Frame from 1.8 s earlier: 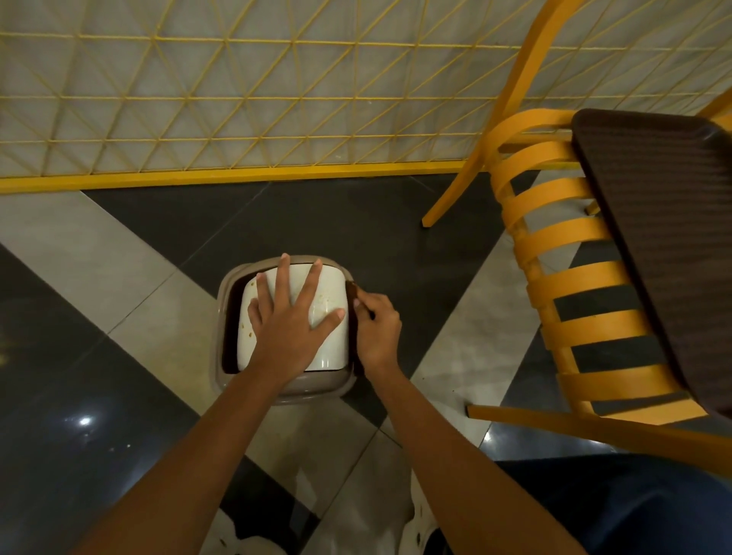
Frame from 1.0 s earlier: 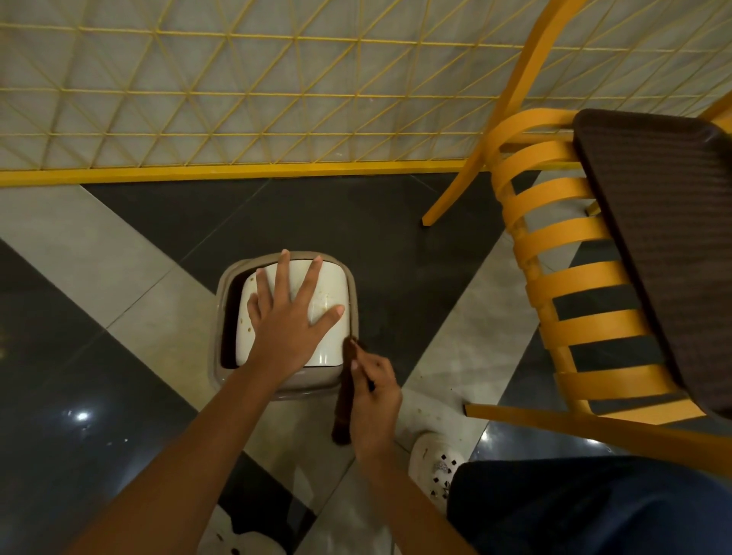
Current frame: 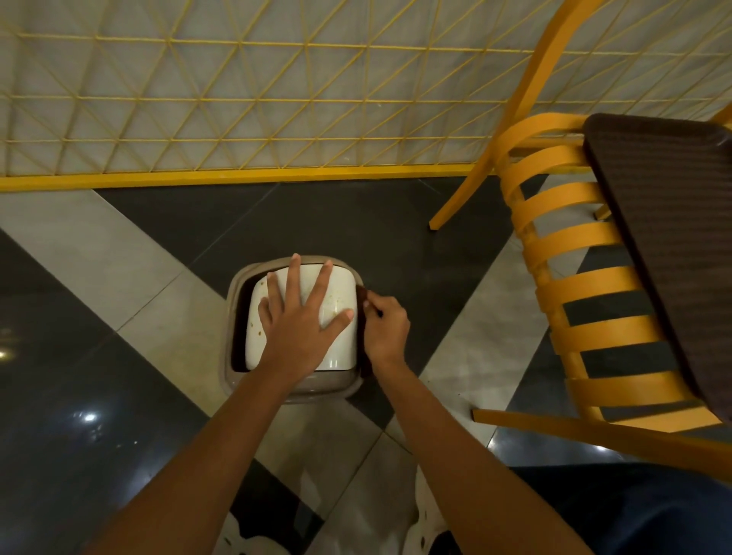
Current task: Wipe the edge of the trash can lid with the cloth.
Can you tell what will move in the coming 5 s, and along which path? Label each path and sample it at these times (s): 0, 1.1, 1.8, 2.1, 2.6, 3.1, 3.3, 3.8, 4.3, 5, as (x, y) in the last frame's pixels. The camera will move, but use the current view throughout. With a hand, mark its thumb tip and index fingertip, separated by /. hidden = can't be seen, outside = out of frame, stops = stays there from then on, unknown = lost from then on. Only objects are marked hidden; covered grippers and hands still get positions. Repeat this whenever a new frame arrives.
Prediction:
dark brown cloth: (363, 324) (360, 304) (361, 336) (363, 305) (365, 316) (358, 385) (362, 358) (360, 316) (358, 311) (337, 369)
left hand: (352, 306)/(325, 258) (350, 307)/(323, 257) (350, 312)/(325, 261) (350, 310)/(325, 259) (352, 306)/(325, 257) (352, 309)/(325, 259) (350, 309)/(324, 258) (343, 303)/(323, 259) (334, 297)/(323, 257) (333, 298)/(323, 259)
right hand: (370, 302)/(366, 293) (366, 284)/(359, 271) (366, 320)/(358, 304) (370, 283)/(363, 271) (370, 293)/(364, 283) (371, 357)/(367, 342) (372, 333)/(367, 319) (366, 306)/(359, 293) (366, 299)/(360, 287) (332, 379)/(327, 351)

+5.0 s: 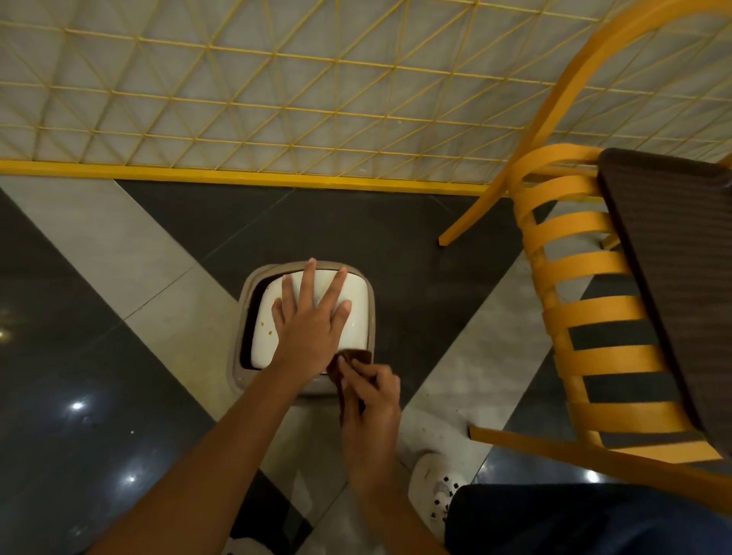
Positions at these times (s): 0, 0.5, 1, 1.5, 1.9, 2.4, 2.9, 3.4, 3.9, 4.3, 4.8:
dark brown cloth: (347, 373) (342, 404) (357, 365) (377, 305) (370, 337) (371, 344) (367, 375) (373, 329) (373, 341) (378, 326) (372, 360)
left hand: (347, 303)/(339, 265) (348, 298)/(339, 261) (335, 271)/(304, 235) (301, 288)/(236, 275) (326, 309)/(320, 274) (330, 299)/(320, 275) (330, 298)/(321, 275) (330, 297)/(320, 276) (331, 297)/(321, 277) (329, 302)/(321, 270) (329, 301)/(321, 270)
right hand: (341, 383)/(338, 355) (356, 384)/(359, 363) (381, 345)/(387, 326) (382, 282)/(381, 269) (374, 327)/(372, 305) (378, 329)/(376, 310) (373, 354)/(373, 334) (383, 311)/(380, 295) (382, 320)/(380, 306) (385, 310)/(383, 296) (380, 339)/(379, 323)

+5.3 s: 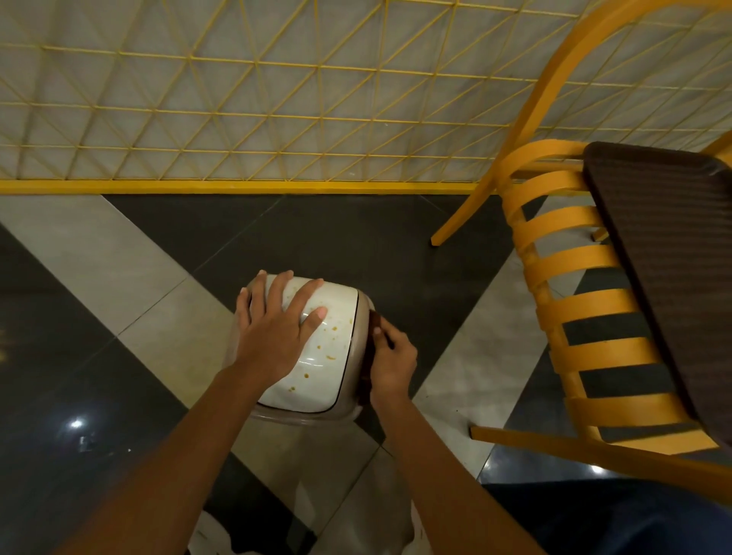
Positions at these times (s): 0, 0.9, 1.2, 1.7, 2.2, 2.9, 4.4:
dark brown cloth: (369, 350) (341, 287) (342, 295) (347, 293) (348, 301) (351, 353) (343, 296)
left hand: (322, 310)/(313, 282) (320, 306)/(308, 284) (316, 301)/(302, 288) (316, 303)/(305, 296) (318, 306)/(310, 271) (315, 307)/(310, 273) (316, 311)/(304, 266)
right hand: (377, 331)/(375, 317) (345, 282)/(336, 273) (344, 298)/(336, 285) (347, 294)/(341, 280) (352, 304)/(344, 290) (356, 379)/(345, 354) (344, 280)/(336, 274)

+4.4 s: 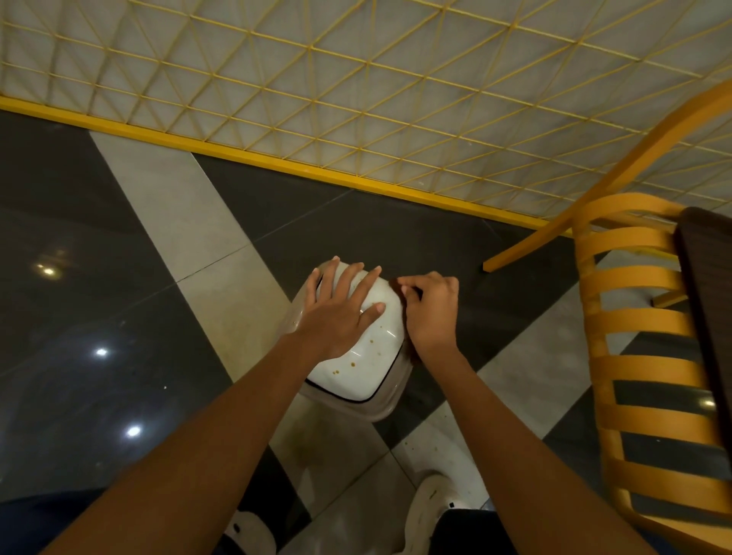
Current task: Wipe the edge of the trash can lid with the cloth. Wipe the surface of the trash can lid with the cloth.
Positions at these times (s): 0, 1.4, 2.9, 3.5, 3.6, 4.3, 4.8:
dark brown cloth: (405, 298) (390, 316) (352, 287) (377, 295) (357, 286) (331, 281) (327, 290)
left hand: (382, 305)/(375, 261) (403, 292)/(388, 264) (384, 270)/(375, 256) (410, 266)/(396, 275) (389, 263)/(377, 262) (356, 253)/(346, 244) (336, 262)/(329, 251)
right hand: (410, 283)/(402, 275) (416, 295)/(412, 264) (410, 299)/(411, 293) (411, 300)/(412, 292) (411, 300)/(411, 292) (409, 298)/(412, 291) (405, 300)/(408, 292)

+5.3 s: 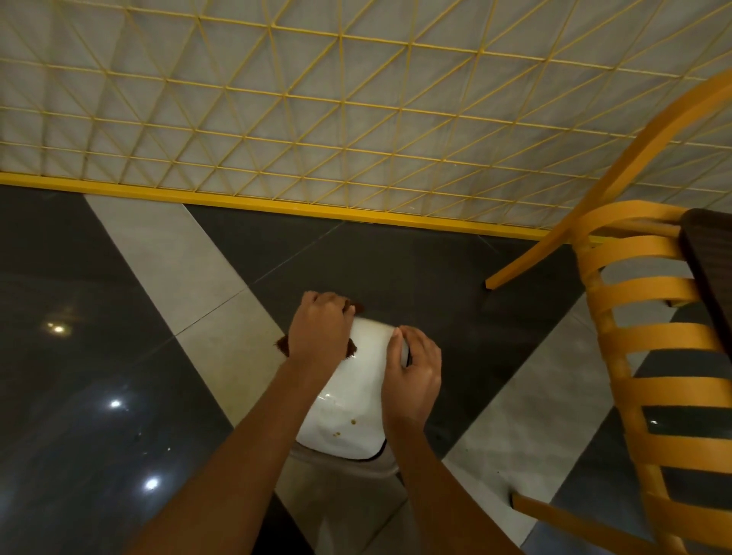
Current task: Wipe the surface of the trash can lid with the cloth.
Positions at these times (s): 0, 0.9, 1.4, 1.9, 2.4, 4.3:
small taupe trash can with white swing lid: (345, 390) (341, 390) (340, 390) (339, 393) (324, 404) (348, 372)
dark brown cloth: (321, 335) (310, 346) (310, 363) (314, 362) (310, 398) (347, 343)
left hand: (353, 298)/(348, 297) (327, 319)/(318, 306) (329, 358)/(320, 335) (330, 358)/(326, 329) (331, 397)/(330, 367) (359, 324)/(357, 302)
right hand: (396, 337)/(404, 328) (398, 337)/(403, 327) (399, 337)/(405, 327) (395, 334)/(400, 320) (359, 353)/(362, 329) (378, 332)/(393, 296)

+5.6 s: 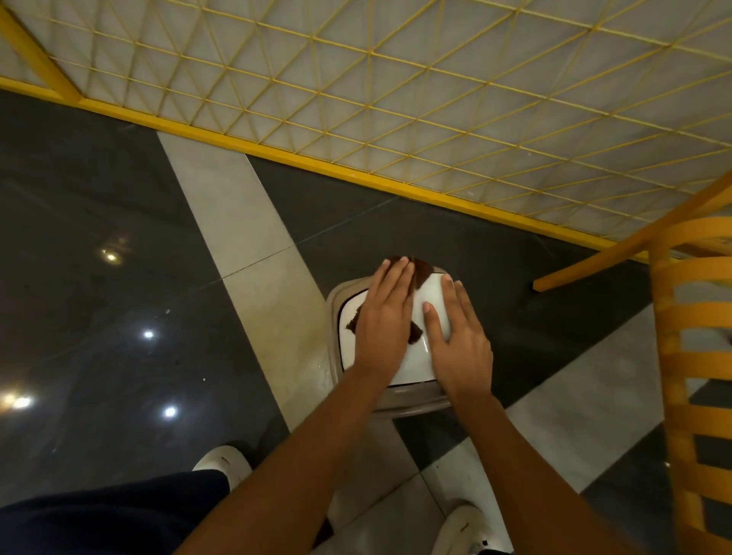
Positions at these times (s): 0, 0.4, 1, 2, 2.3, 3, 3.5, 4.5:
small taupe trash can with white swing lid: (395, 340) (394, 341) (396, 340) (421, 323) (427, 322) stops
dark brown cloth: hidden (400, 297) (398, 293) (391, 287) (391, 299) (404, 303) (419, 321) (415, 358)
right hand: (426, 306)/(451, 271) (427, 308)/(450, 272) (426, 308)/(451, 272) (465, 280)/(486, 265) (467, 271)/(461, 258) (465, 278)/(467, 258) stops

